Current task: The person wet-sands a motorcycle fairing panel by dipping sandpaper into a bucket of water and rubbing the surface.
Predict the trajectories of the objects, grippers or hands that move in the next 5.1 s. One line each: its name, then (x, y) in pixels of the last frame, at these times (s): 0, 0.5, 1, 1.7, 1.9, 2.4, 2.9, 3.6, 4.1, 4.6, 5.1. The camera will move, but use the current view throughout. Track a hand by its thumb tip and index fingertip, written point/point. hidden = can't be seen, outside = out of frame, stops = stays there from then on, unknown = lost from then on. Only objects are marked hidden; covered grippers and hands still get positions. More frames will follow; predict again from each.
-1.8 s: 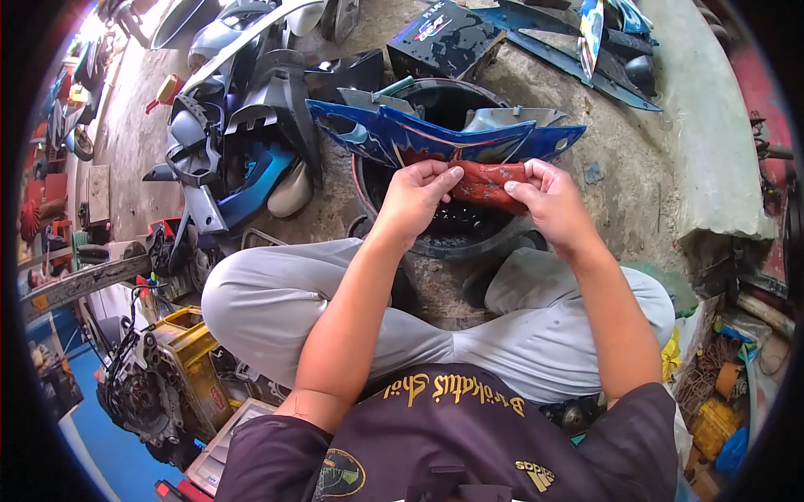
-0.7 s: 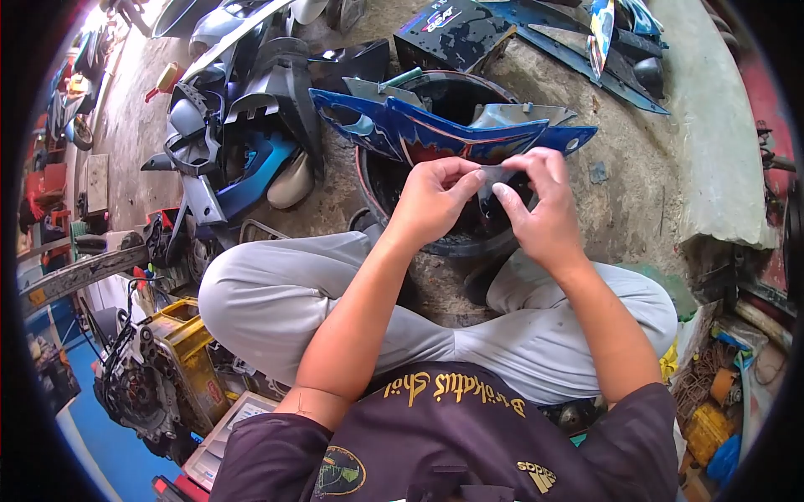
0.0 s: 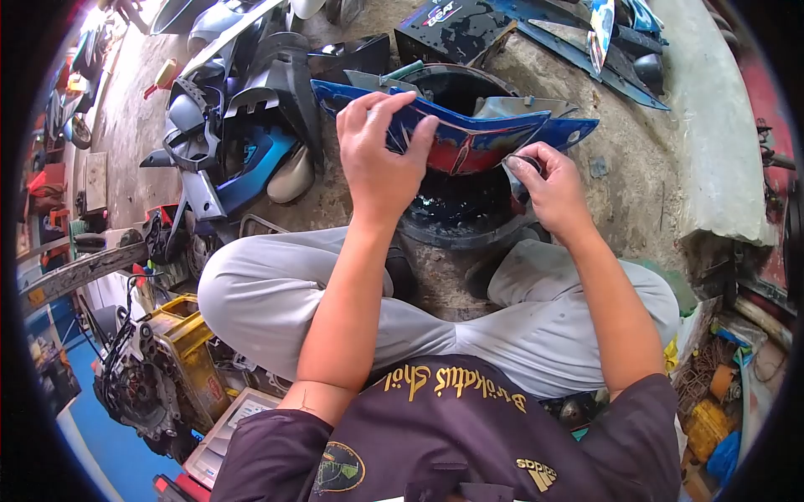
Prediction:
blue and red motorcycle fairing panel: (452, 138) (468, 151) (435, 169) stops
folded piece of sandpaper: (518, 179) (527, 176) (529, 174) (491, 156) (495, 156) (486, 162) (466, 150) (490, 138) (473, 150) (452, 165) (480, 133)
left hand: (429, 123)/(410, 99) (489, 124)/(460, 107) (449, 88)/(419, 86) (460, 119)/(437, 96) (461, 116)/(439, 97) (461, 117)/(439, 98) (459, 117)/(439, 98) (457, 113)/(436, 96) (455, 111)/(436, 87) (449, 110)/(432, 82) (444, 114)/(424, 85)
right hand: (509, 160)/(510, 166) (525, 144)/(526, 153) (529, 139)/(529, 149) (475, 140)/(507, 138) (477, 146)/(502, 139) (476, 156)/(482, 143) (468, 156)/(466, 152) (498, 136)/(493, 133) (470, 161)/(468, 150) (458, 168)/(450, 159) (484, 140)/(482, 132)

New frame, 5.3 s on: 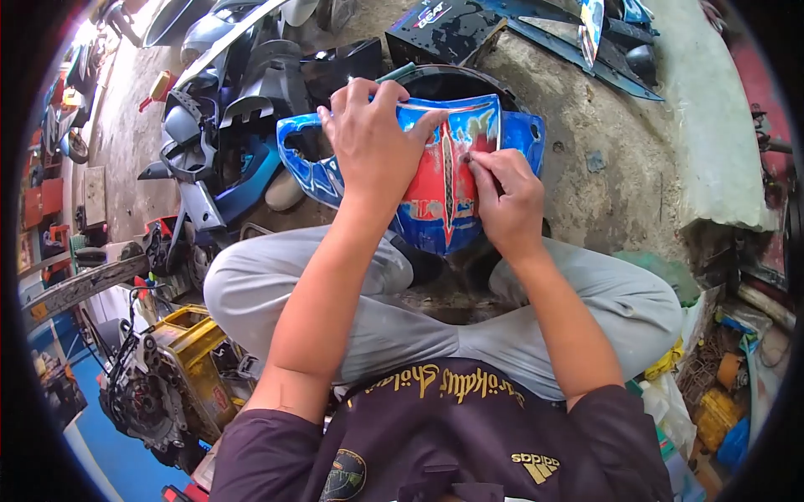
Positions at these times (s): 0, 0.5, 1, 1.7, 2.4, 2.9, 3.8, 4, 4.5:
folded piece of sandpaper: (475, 164) (468, 149) (469, 146) (470, 157) (472, 153) (473, 151) (481, 166) (472, 110) (476, 127)
left hand: (442, 116)/(403, 99) (428, 143)/(411, 95) (432, 143)/(417, 96) (437, 139)/(420, 93) stops
right hand: (474, 167)/(475, 158) (475, 158)/(471, 147) (477, 152)/(470, 142) (482, 168)/(474, 152) (481, 133)/(466, 108) (455, 193)/(476, 146) (458, 207)/(484, 159) (461, 129)/(477, 102) (458, 155)/(477, 119)

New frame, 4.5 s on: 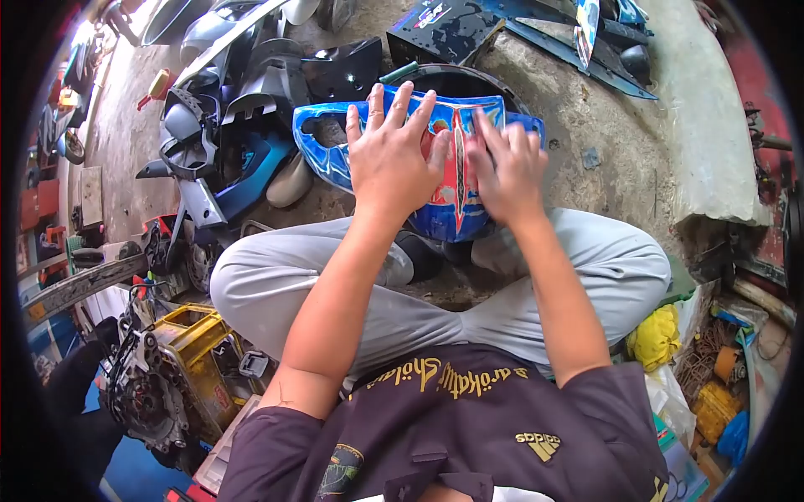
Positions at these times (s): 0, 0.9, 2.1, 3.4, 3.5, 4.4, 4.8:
blue and red motorcycle fairing panel: (448, 169) (452, 175) (454, 174) (430, 171) (436, 174) (443, 161) (445, 151)
folded piece of sandpaper: (479, 123) (486, 153) (491, 154) hidden hidden (479, 128) (481, 122)
right hand: (463, 149)/(480, 115) (475, 179)/(485, 151) (479, 182)/(491, 146) (447, 129)/(474, 98) (456, 142)/(471, 109) (494, 132)/(490, 122) (489, 133)/(482, 120)

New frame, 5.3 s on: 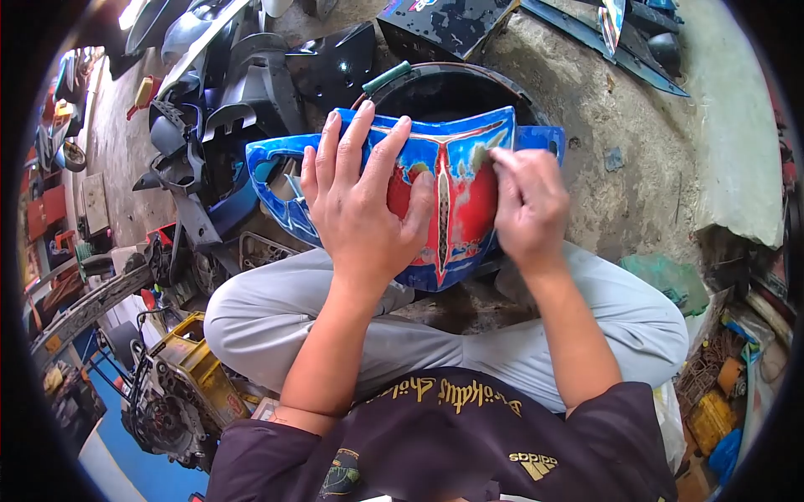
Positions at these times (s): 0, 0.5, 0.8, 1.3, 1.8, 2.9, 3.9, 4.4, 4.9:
right hand: (501, 165)/(497, 151) (498, 166)/(494, 155) (497, 166)/(491, 156) (499, 164)/(493, 155) (497, 164)/(491, 154) (493, 174)/(485, 162) (506, 164)/(498, 152) stops

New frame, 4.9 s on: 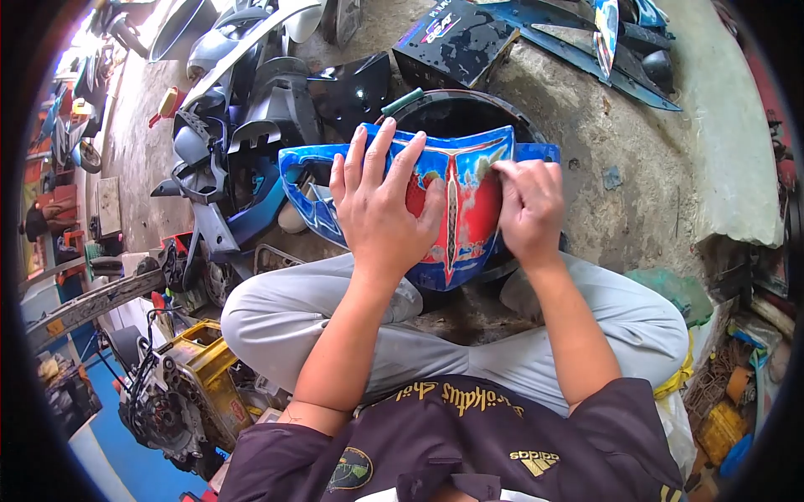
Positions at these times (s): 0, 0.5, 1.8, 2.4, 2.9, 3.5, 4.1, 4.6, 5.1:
folded piece of sandpaper: (494, 166) (491, 165) (487, 168) (497, 161) (493, 163) (504, 159) (486, 169) (504, 159) (507, 156)

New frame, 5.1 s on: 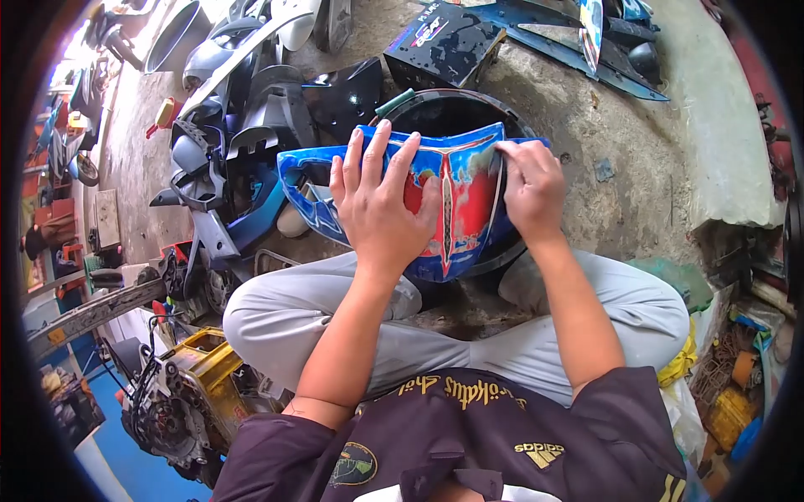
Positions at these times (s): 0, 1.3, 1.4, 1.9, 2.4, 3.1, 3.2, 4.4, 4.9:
folded piece of sandpaper: (496, 147) (495, 148) (478, 161) (486, 154) (501, 145) (487, 153) (504, 145) (479, 158) (475, 163)

